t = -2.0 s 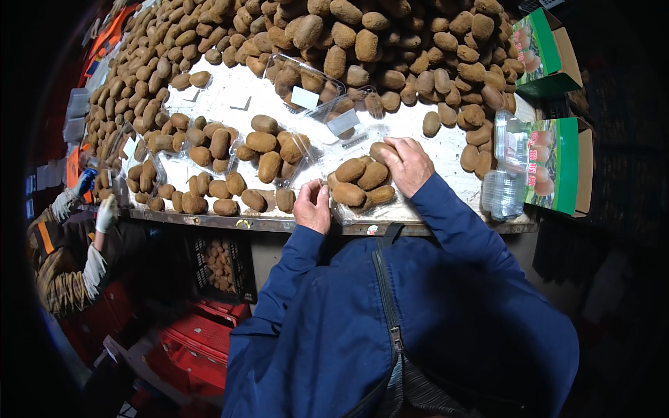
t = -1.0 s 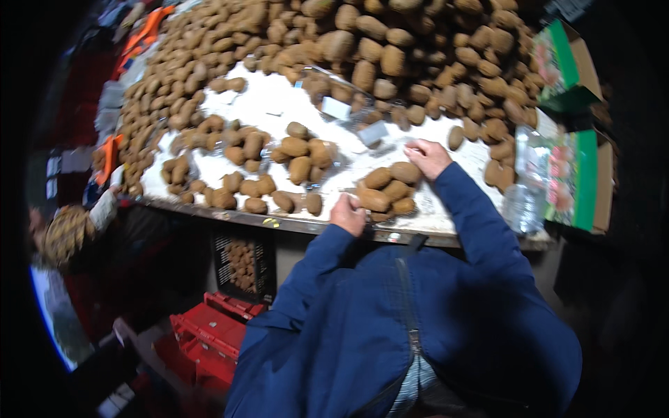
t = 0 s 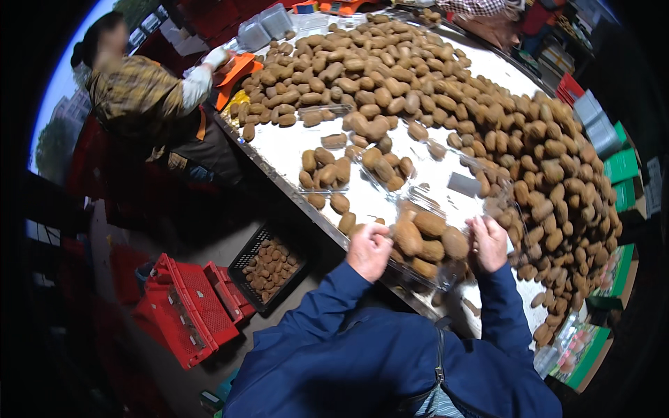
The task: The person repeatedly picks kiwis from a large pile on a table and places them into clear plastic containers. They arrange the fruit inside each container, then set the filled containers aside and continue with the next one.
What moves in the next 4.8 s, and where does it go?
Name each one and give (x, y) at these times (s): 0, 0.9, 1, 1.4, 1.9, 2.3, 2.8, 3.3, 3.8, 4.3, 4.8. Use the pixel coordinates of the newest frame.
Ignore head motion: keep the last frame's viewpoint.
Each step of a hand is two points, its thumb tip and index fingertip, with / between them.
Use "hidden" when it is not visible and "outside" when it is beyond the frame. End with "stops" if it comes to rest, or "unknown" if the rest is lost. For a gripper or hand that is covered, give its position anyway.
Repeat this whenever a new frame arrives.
clear plastic clamshell container: (431, 232) (285, 143) (286, 143) (290, 139) stops
brown kiwi: (455, 242) (292, 143) (292, 143) (288, 138) (288, 138) hidden hidden hidden hidden hidden hidden
brown kiwi: hidden hidden hidden (353, 151) (467, 273) hidden hidden hidden hidden hidden hidden
left hand: (388, 239)/(385, 231) (262, 144)/(262, 146) (263, 143)/(262, 145) (258, 144)/(253, 141) (377, 217)/(380, 213) (465, 331)/(467, 328) (486, 342)/(486, 338) (484, 335)/(484, 333) (485, 333)/(484, 331) (484, 331)/(483, 329) (479, 328)/(479, 327)
right hand: (475, 218)/(468, 226) (308, 127)/(311, 134) (309, 128)/(313, 136) (338, 118)/(337, 127) (484, 229)/(473, 229) (529, 337)/(528, 334) (544, 348)/(544, 353) (547, 347)/(544, 352) (546, 350)/(544, 352) (552, 351)/(552, 355) (562, 354)/(562, 358)

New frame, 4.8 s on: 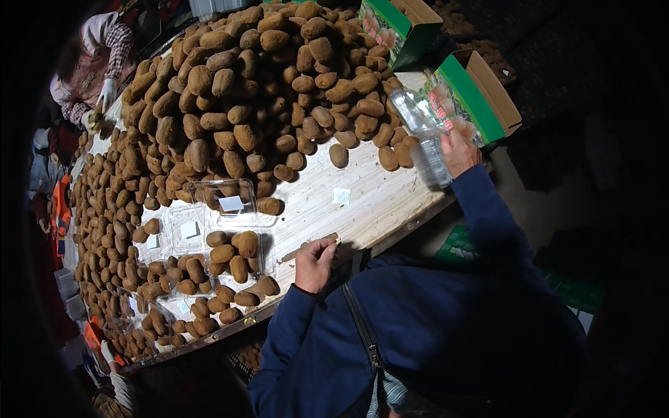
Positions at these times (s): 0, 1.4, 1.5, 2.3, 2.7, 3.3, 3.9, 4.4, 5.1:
clear plastic clamshell container: (424, 138) (352, 191) (348, 192) (312, 229) (314, 228) (307, 234) stops
clear plastic clamshell container: hidden (349, 195) (351, 193) (369, 141) (312, 195) (253, 231) stops
brown kiwi: hidden hidden hidden hidden hidden hidden (248, 148) (287, 251) (287, 251)
left hand: (332, 248)/(334, 244) (338, 218)/(328, 190) (332, 218)/(323, 191) (290, 263)/(282, 245) (292, 255)/(283, 237) (279, 258)/(274, 243) (284, 253)/(278, 240) stops
right hand: (442, 136)/(450, 136) (376, 166)/(391, 174) (382, 159)/(396, 169) (409, 123)/(417, 131) (346, 185)/(352, 185) (298, 198)/(296, 191) (281, 140)/(273, 123) (313, 199)/(306, 179) (275, 129)/(276, 109)

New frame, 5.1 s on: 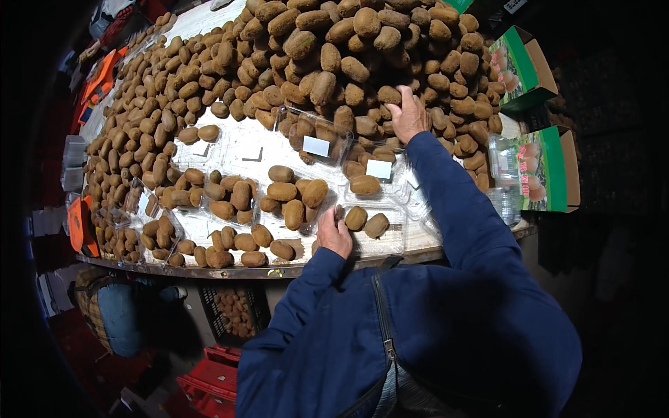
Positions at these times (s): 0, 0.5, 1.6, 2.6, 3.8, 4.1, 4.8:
pair of brown kiwis: (391, 96) (392, 103) (392, 104) (364, 228) stops
pair of brown kiwis: hidden hidden hidden (392, 128) (407, 222) (381, 233) (382, 236)
right hand: (388, 104)/(398, 87) (383, 114)/(396, 89) (388, 116)/(395, 94) (384, 141)/(391, 116) (404, 240)/(403, 216) (389, 259)/(381, 227) (368, 208)/(369, 187)

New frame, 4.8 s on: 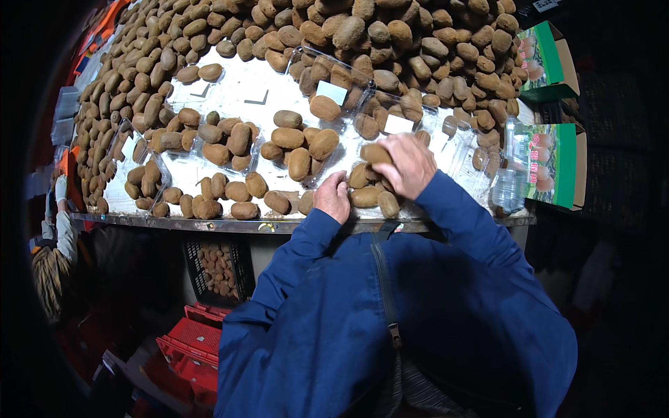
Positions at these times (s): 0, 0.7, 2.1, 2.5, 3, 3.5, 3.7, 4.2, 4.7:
clear plastic clamshell container: (383, 169) (379, 176) (389, 180) (398, 171) (203, 165) (110, 195) (117, 190) (112, 183) (112, 183)
pair of brown kiwis: (388, 198) (388, 198) (394, 203) (404, 200) (212, 190) (116, 206) (120, 198) hidden hidden
brown kiwi: (376, 154) (367, 188) (368, 192) (373, 189) (191, 194) (108, 216) (112, 205) hidden hidden
brown kiwi: (325, 108) (320, 101) (378, 175) (385, 166) (196, 163) (107, 200) (112, 192) hidden hidden
brown kiwi: (421, 139) (421, 139) (428, 194) (445, 190) (259, 152) (195, 157) (176, 159) (139, 165) (343, 194)
left hand: (342, 183)/(343, 172) (347, 186)/(345, 177) (345, 204)/(351, 176) (345, 201)/(348, 171) (188, 217)/(181, 184) (113, 229)/(109, 215) (116, 218)/(115, 206) (115, 217)/(110, 212) (231, 199)/(239, 189)
right hand: (377, 166)/(383, 143) (325, 114)/(329, 95) (426, 173)/(419, 180) (442, 161)/(430, 157) (241, 123)/(237, 127) (113, 171)/(118, 176) (121, 168)/(126, 172) (126, 152)/(131, 158) (340, 169)/(335, 174)

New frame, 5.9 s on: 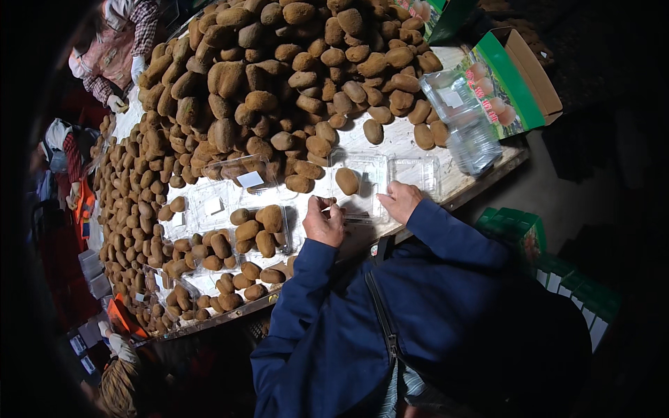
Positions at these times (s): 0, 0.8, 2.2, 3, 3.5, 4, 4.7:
clear plastic clamshell container: (387, 183) (353, 202) (312, 233) stops
brown kiwi: hidden (367, 213) (343, 240) stops
bunch of brown kiwis: hidden hidden (299, 194) (308, 240) stops
pair of brown kiwis: hidden hidden hidden (341, 133) (339, 143) (330, 136) (334, 184)
left hand: (334, 206)/(329, 206) (307, 247)/(302, 237) (278, 283)/(272, 277) (273, 271)/(268, 267) (275, 273)/(270, 269) (274, 271)/(269, 265) (288, 269)/(285, 263)
right hand: (379, 196)/(392, 195) (368, 201)/(370, 183) (320, 194)/(312, 172) (338, 145)/(339, 121) (336, 157)/(330, 128) (336, 153)/(319, 136) (345, 202)/(329, 181)

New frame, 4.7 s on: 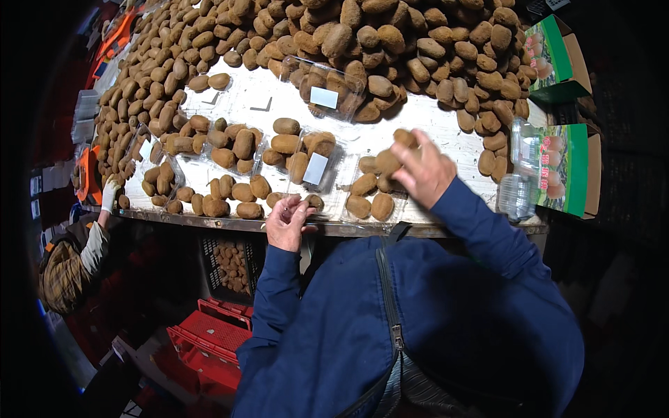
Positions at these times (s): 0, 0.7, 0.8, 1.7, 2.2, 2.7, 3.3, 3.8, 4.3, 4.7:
clear plastic clamshell container: (345, 182) (346, 183) (346, 182) (352, 177) (361, 176) (346, 169) (215, 158) (137, 185) (146, 174) (130, 178)
brown kiwi: (383, 206) (383, 206) (383, 206) (383, 206) (381, 213) (356, 217) (173, 209) (132, 214) hidden hidden
brown kiwi: (387, 182) (387, 182) (387, 182) (387, 182) (397, 199) (383, 196) (204, 173) (138, 194) (152, 185) hidden
bunch of brown kiwis: (364, 185) (364, 185) (364, 185) (364, 185) (364, 192) (330, 188) (131, 198) (113, 204) (130, 187) hidden
pair of brown kiwis: (395, 152) (372, 177) (372, 177) (372, 177) (379, 179) (362, 169) (197, 153) (134, 185) (147, 174) hidden
brown kiwi: hidden hidden hidden (392, 168) (403, 172) (390, 163) (202, 139) (133, 177) (148, 172) hidden
left hand: (302, 205)/(299, 197) (325, 208)/(325, 205) (326, 208)/(326, 205) (337, 200)/(337, 200) (346, 204)/(343, 199) (316, 191)/(311, 185) (177, 187)/(177, 180) (129, 206)/(128, 203) (136, 192)/(134, 190) (120, 198)/(119, 196)
right hand: (398, 174)/(400, 147) (383, 132)/(380, 110) (380, 127)/(377, 106) (410, 159)/(407, 145) (414, 172)/(408, 167) (409, 161)/(402, 154) (223, 124)/(225, 121) (143, 168)/(146, 166) (144, 176)/(149, 170) (180, 179)/(182, 174)

